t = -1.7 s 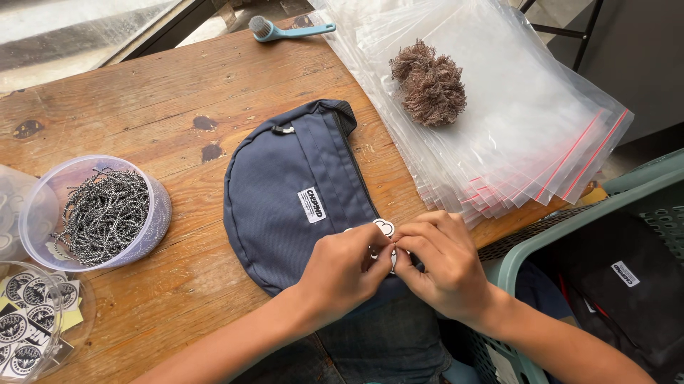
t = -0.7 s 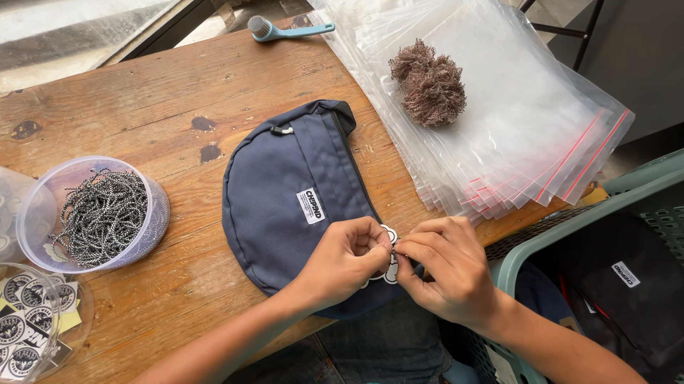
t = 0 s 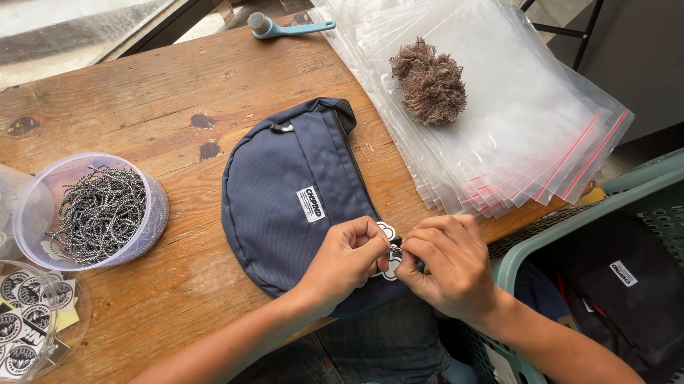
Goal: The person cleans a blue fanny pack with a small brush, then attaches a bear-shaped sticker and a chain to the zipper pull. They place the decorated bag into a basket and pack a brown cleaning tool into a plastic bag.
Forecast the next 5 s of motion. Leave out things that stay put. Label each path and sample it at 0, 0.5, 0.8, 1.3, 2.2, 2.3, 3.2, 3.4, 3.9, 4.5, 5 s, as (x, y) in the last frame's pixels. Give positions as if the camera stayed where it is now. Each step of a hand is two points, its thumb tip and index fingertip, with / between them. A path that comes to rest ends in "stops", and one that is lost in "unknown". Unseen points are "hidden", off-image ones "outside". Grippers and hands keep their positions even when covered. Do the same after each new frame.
navy blue fanny pack: (302, 203) (302, 203) (302, 203) (302, 203) (280, 222) (286, 225) (598, 371) (552, 347) (568, 331) stops
bear-shaped tag with chain: (384, 254) (385, 251) (375, 249) (331, 232) (528, 299) stops
brown fuzzy duster: (430, 83) (430, 83) (430, 83) (430, 83) (430, 83) (430, 83) (430, 83) (430, 83) (423, 85) (541, 77) (496, 109)
clear zip plastic bag: hidden hidden hidden hidden hidden hidden hidden hidden (520, 107) (480, 102) (451, 142)
left hand: (386, 244)/(381, 255) (386, 252)/(383, 257) (383, 258)/(374, 256) (394, 339)/(400, 336) (273, 348)/(252, 343) (239, 329)/(216, 340) (563, 293)/(555, 275) (540, 299)/(564, 298) (457, 212)/(463, 206) (510, 179)/(529, 162) (410, 199)/(412, 200)
right hand: (405, 243)/(408, 248) (412, 242)/(416, 249) (393, 244)/(385, 221) (343, 231)/(346, 216) (317, 147)/(336, 138) (347, 158)/(367, 157) outside outside (436, 122)/(458, 64) (562, 98)/(566, 53) (516, 149)/(519, 80)

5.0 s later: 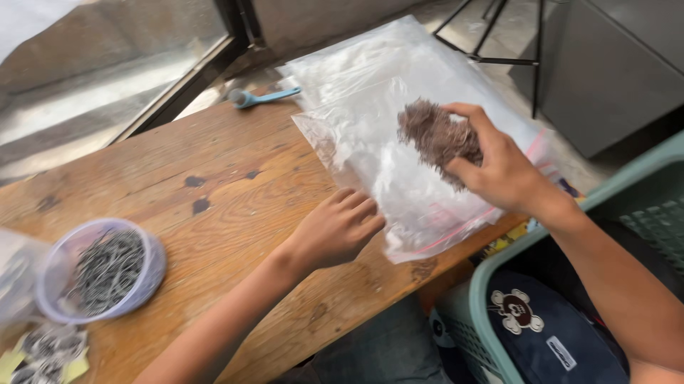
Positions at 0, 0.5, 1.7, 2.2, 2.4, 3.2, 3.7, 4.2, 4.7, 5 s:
brown fuzzy duster: (438, 139) (301, 244) (255, 277) (188, 154) (200, 153) (236, 159) (263, 184) (294, 127) (296, 240) (325, 205)
clear zip plastic bag: (395, 171) (257, 219) (253, 235) stops
left hand: (374, 224)/(375, 224) (228, 272)/(237, 259) (268, 341)/(197, 254) (278, 332)/(211, 254) (274, 335)/(213, 255) (275, 335)/(215, 257) (261, 344)/(233, 260) (261, 335)/(234, 262) stops
right hand: (448, 170)/(440, 115) (320, 271)/(279, 243) (251, 301)/(229, 279) (185, 171)/(167, 140) (183, 167)/(177, 149) (227, 174)/(221, 156) (254, 198)/(252, 177) (300, 134)/(282, 118) (290, 249)/(289, 236) (318, 208)/(319, 202)

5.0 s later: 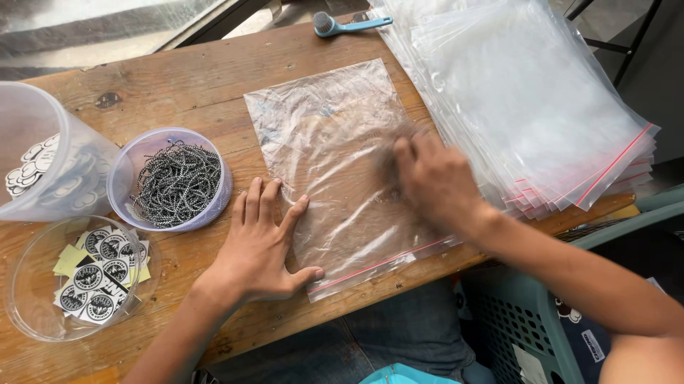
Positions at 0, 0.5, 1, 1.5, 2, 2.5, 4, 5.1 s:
brown fuzzy duster: (398, 158) (414, 185) (294, 312) (268, 153) (315, 60) (433, 128) (411, 212) (315, 260)
clear zip plastic bag: (344, 176) (344, 176) (344, 176) (344, 176) (344, 176) (417, 202) (352, 180) (343, 178)
left hand: (323, 274)/(305, 198) (322, 275)/(306, 196) (292, 238)/(296, 206) (304, 256)/(263, 172) (307, 246)/(308, 204) (285, 167)/(297, 183) (316, 225)/(283, 186) (313, 286)/(291, 181)
right hand: (405, 158)/(406, 152) (428, 191)/(425, 183) (306, 308)/(290, 302) (274, 174)/(271, 161) (319, 61)/(317, 43) (454, 129)/(442, 125) (406, 201)/(401, 187) (325, 263)/(304, 246)

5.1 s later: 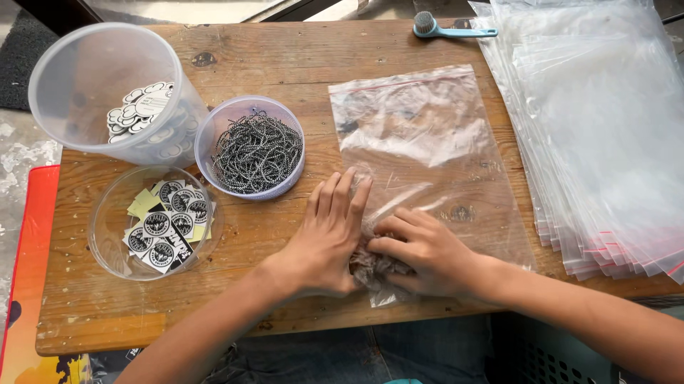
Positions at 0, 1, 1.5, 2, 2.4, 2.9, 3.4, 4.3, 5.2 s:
brown fuzzy duster: (373, 265) (377, 224) (455, 72) (416, 211) (477, 168) (501, 227) (365, 316) (346, 111) (472, 80)
left hand: (362, 289)/(369, 180) (369, 276)/(363, 178) (378, 269)/(371, 193) (381, 274)/(375, 194) (388, 280)/(385, 197) (381, 308)/(390, 212) (368, 251)/(387, 208) (369, 290)/(373, 184) (376, 284)/(394, 211)
right hand: (381, 269)/(367, 248) (378, 238)/(365, 224) (460, 78)/(456, 69) (413, 230)/(400, 210) (473, 181)/(475, 165) (506, 241)/(505, 221) (372, 323)/(367, 309) (346, 126)/(352, 107) (479, 83)/(476, 76)

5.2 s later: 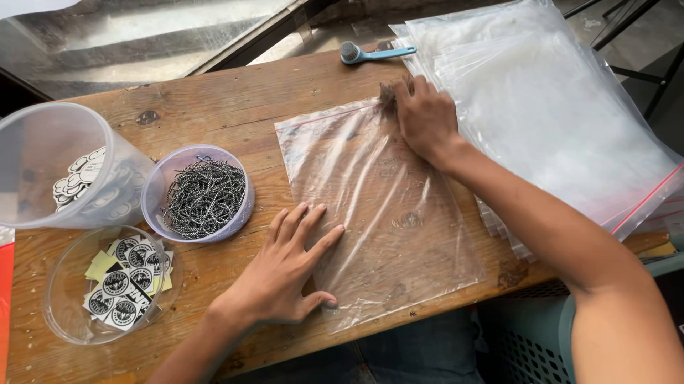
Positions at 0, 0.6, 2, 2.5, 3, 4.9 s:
brown fuzzy duster: (395, 96) (457, 231) (539, 138) stops
clear zip plastic bag: (376, 211) (376, 211) (379, 193) (370, 195) (382, 198) (482, 218)
left hand: (338, 303)/(342, 229) (341, 302)/(347, 227) (386, 317)/(382, 283) (372, 287)/(371, 285) (338, 291)/(344, 272) outside
right hand: (404, 97)/(401, 92) (470, 239)/(471, 241) (437, 216)/(437, 213) (417, 252)/(424, 229) (440, 243)/(426, 240) outside

